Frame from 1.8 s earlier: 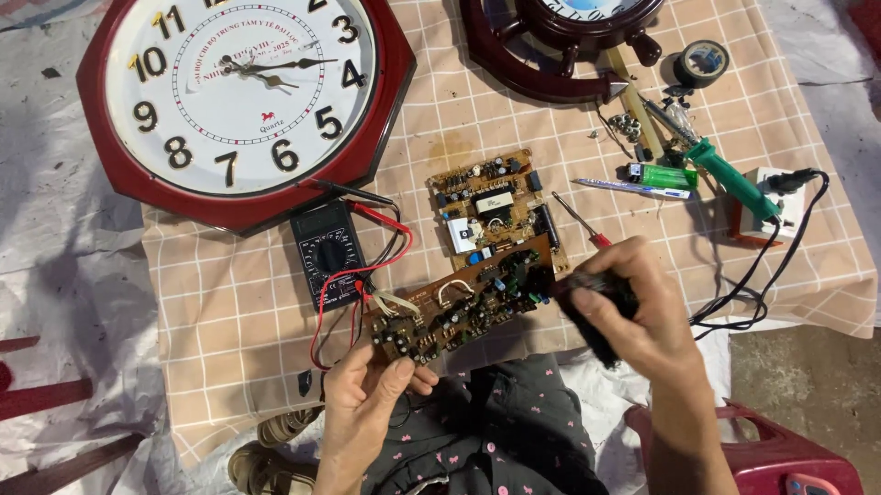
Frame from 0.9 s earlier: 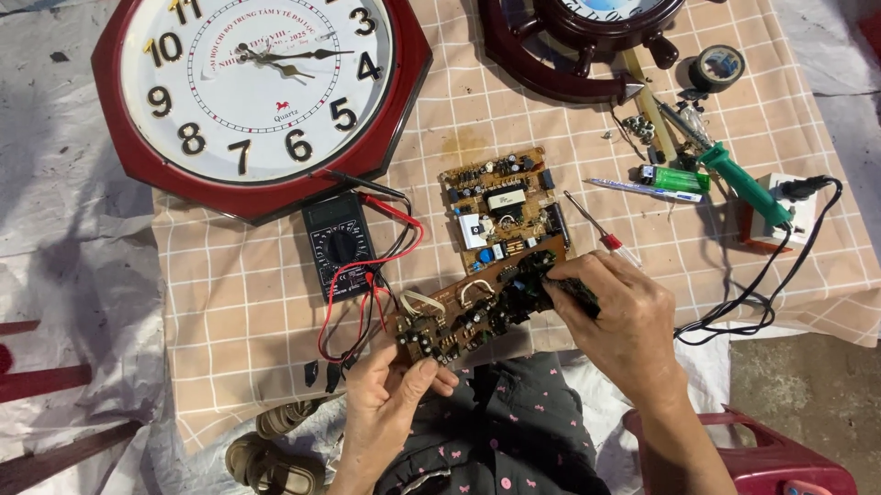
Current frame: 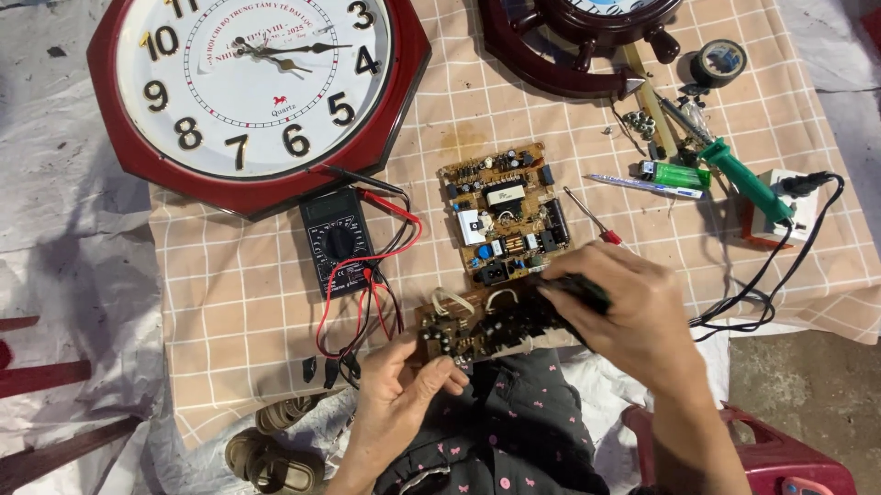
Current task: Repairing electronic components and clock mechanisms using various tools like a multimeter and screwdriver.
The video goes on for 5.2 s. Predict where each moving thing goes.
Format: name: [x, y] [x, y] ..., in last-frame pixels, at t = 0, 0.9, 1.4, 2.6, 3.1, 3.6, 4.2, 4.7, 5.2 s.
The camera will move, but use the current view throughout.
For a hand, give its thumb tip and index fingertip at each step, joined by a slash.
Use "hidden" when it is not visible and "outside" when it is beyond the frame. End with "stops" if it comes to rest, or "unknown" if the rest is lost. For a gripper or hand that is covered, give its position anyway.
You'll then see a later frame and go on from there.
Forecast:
long narrow circuit board: [493, 319] [502, 252] [525, 260] [480, 291] [483, 325] [508, 351] [504, 358] [497, 354] [498, 354]
dark cleaning cloth: [581, 293] [523, 360] [537, 365] [530, 384] [604, 323] [597, 284] [595, 278] [591, 277] [577, 290]
left hand: [449, 362]/[446, 374] [466, 346]/[455, 338] [506, 352]/[479, 307] [456, 325]/[481, 253] [450, 352]/[501, 312] [475, 381]/[523, 328] [473, 389]/[518, 334] stops
right hand: [543, 287]/[550, 278] [510, 341]/[509, 304] [517, 325]/[527, 309] [512, 374]/[522, 361] [592, 313]/[598, 304] [563, 270]/[581, 260] [543, 271]/[559, 260] stops

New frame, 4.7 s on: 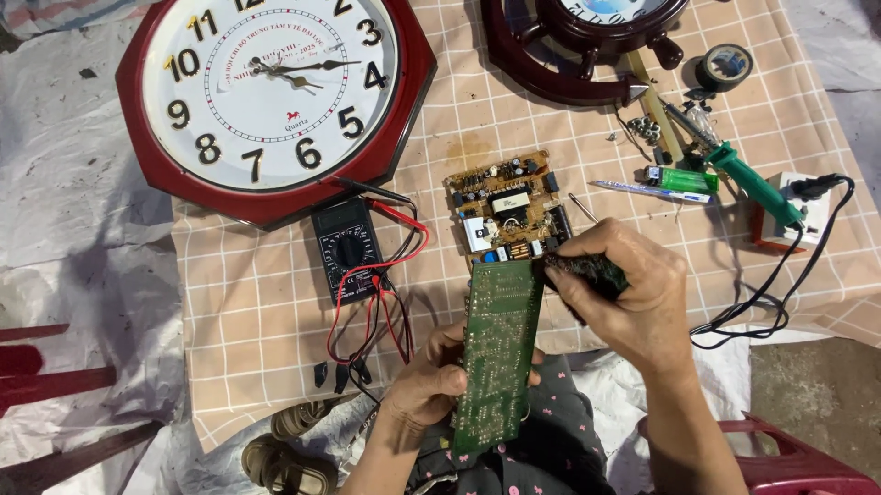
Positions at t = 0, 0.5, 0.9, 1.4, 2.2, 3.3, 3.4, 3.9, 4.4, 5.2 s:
long narrow circuit board: [498, 355] [498, 355] [494, 344] [506, 352] [505, 352] [488, 343] [489, 343] [495, 337] [483, 321] [484, 314]
dark cleaning cloth: [589, 278] [577, 292] [586, 325] [543, 314] [550, 321] [566, 304] [566, 303] [564, 303] [560, 311] [553, 314]
left hand: [466, 383]/[519, 333] [469, 385]/[517, 332] [468, 378]/[511, 322] [488, 387]/[506, 324] [484, 387]/[488, 331] [455, 368]/[509, 315] [457, 370]/[509, 318] [462, 359]/[509, 315] [442, 333]/[447, 314] [452, 323]/[453, 298]
right hand: [546, 269]/[560, 264] [544, 274]/[556, 266] [565, 309]/[572, 308] [528, 308]/[525, 307] [539, 305]/[516, 309] [538, 288]/[548, 275] [537, 286]/[549, 275] [536, 287]/[548, 286] [534, 296]/[535, 291] [522, 304]/[534, 293]

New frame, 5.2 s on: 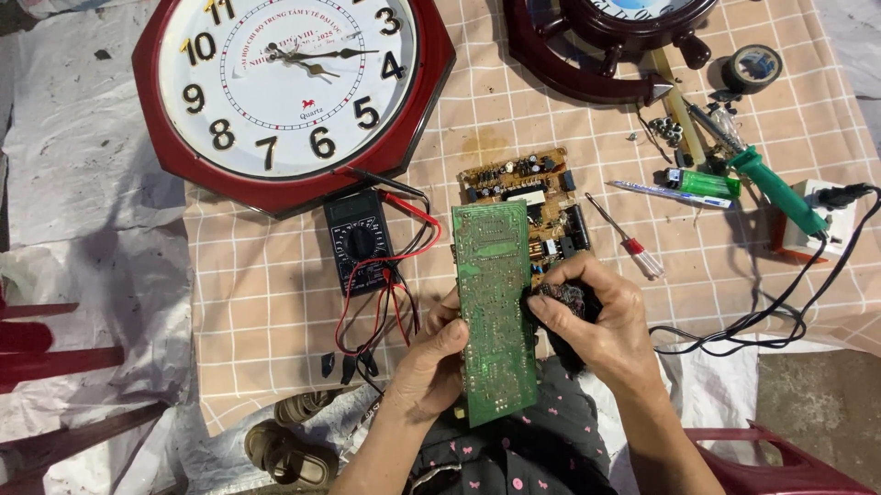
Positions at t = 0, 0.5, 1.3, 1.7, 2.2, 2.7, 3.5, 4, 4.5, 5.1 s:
long narrow circuit board: [494, 311] [487, 308] [481, 315] [480, 322] [484, 312] [497, 305] [501, 289] [473, 270] [470, 272] [480, 296]
dark cleaning cloth: [566, 313] [554, 327] [560, 368] [578, 436] outside [553, 411] [531, 388] [502, 435] [496, 426] [492, 484]
left hand: [461, 318]/[463, 293] [456, 315]/[465, 283] [446, 335]/[452, 297] [441, 344]/[447, 304] [454, 345]/[446, 295] [473, 344]/[483, 273] [473, 320]/[508, 261] [443, 308]/[442, 256] [448, 315]/[462, 246] [463, 333]/[461, 263]
right hand: [534, 302]/[547, 291] [519, 320]/[529, 314] [528, 365]/[540, 357] [544, 431]/[559, 431] [531, 478]/[549, 472] [538, 383]/[539, 369] [514, 368]/[487, 371] [487, 407]/[484, 409] [476, 387]/[476, 385] [471, 448]/[474, 442]

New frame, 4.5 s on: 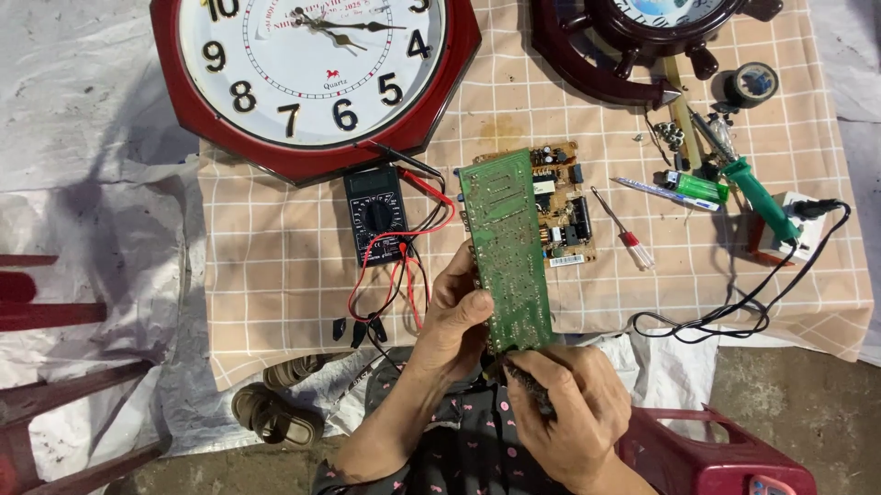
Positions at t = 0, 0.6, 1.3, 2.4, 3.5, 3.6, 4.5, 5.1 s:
long narrow circuit board: [507, 256] [509, 278] [483, 249] [268, 247] [290, 262] stops
square power supply circuit board: [542, 208] [542, 208] [542, 208] [542, 208] [542, 208] [542, 208] [486, 207] [482, 251]
dark cleaning cloth: [533, 389] [531, 435] [541, 350] [673, 328] [633, 282] [634, 283] [539, 304] [592, 280]
left hand: [489, 292]/[496, 231] [495, 310]/[490, 247] [456, 262]/[454, 241] [305, 261]/[248, 237] [516, 225]/[482, 195] [516, 226]/[481, 195] [482, 232]/[481, 206] [460, 293]/[447, 272]
right hand: [516, 356]/[515, 355] [514, 406]/[515, 401] [529, 335]/[524, 329] [669, 306]/[679, 302] [623, 244]/[624, 249] [625, 244]/[626, 248] [510, 298]/[506, 295] [572, 265]/[570, 258]

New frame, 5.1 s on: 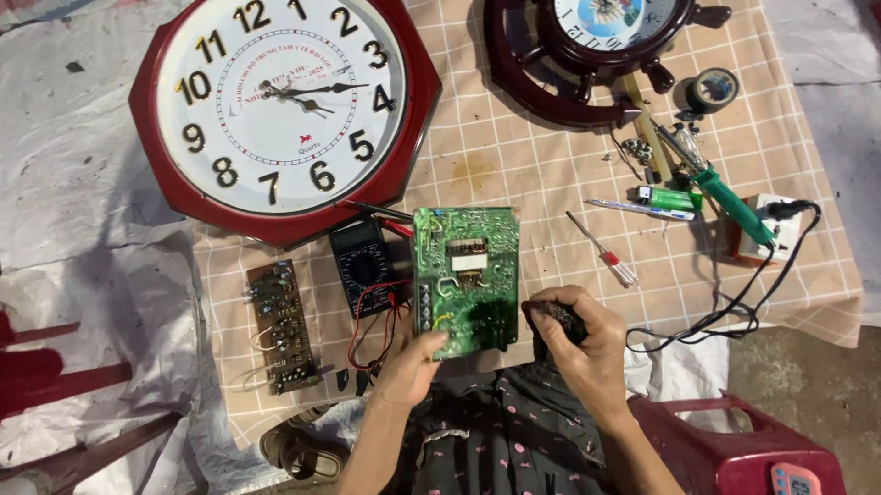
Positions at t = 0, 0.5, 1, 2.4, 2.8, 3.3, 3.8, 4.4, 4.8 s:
square power supply circuit board: [467, 282] [517, 321] [506, 320] [507, 323] [462, 286] [483, 289] [484, 288] [473, 287] [475, 286]
dark cleaning cloth: [555, 325] [534, 334] [552, 319] [591, 288] [588, 349] [566, 337] [535, 352] [576, 330] [558, 335]
left hand: [444, 335]/[434, 310] [488, 390]/[492, 345] [473, 387]/[466, 339] [479, 388]/[480, 350] [447, 361]/[425, 384] [468, 371]/[466, 343] [470, 371]/[461, 333] [457, 371]/[449, 344] [459, 371]/[430, 334]
right hand: [535, 311]/[533, 304] [516, 316]/[520, 309] [528, 304]/[536, 298] [572, 271]/[579, 267] [574, 331]/[574, 327] [544, 320]/[552, 313] [517, 332]/[521, 324] [552, 318]/[563, 306] [539, 319]/[545, 310]

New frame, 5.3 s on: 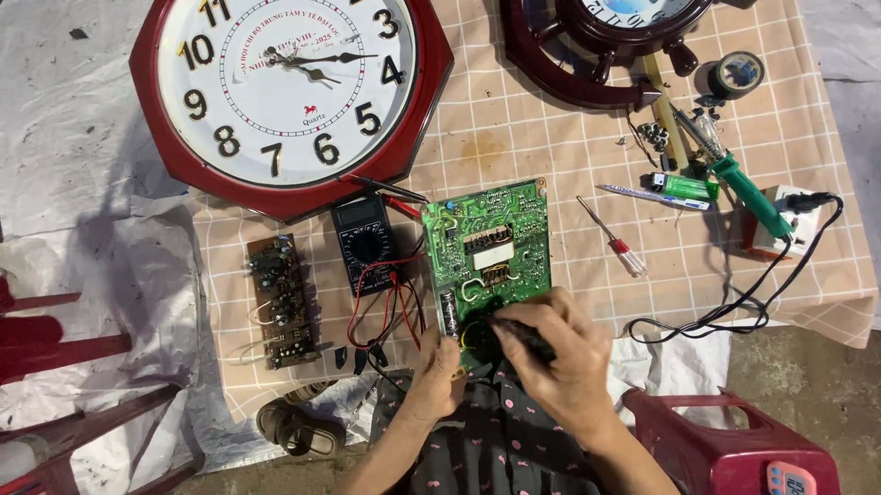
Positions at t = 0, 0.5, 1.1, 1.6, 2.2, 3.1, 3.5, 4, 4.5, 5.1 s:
square power supply circuit board: [491, 271] [472, 261] [476, 259] [478, 260] [455, 268] [442, 273] [438, 278] [295, 320] [258, 300] [272, 292]
dark cleaning cloth: [524, 340] [528, 361] [493, 373] [476, 382] [562, 341] [552, 334] [564, 344] [573, 346] [581, 341] [651, 304]
left hand: [447, 345]/[449, 323] [423, 329]/[447, 336] [447, 348]/[441, 329] [423, 332]/[434, 334] [399, 330]/[437, 299] [389, 335]/[424, 295] [392, 339]/[419, 293] [325, 380]/[305, 344] [302, 335]/[252, 299] [333, 318]/[274, 293]
right hand: [498, 327]/[503, 316] [506, 341]/[509, 333] [483, 350]/[481, 344] [462, 358]/[463, 359] [535, 325]/[548, 317] [531, 320]/[537, 314] [544, 334]/[547, 330] [555, 328]/[560, 325] [565, 321]/[570, 319] [647, 279]/[651, 271]

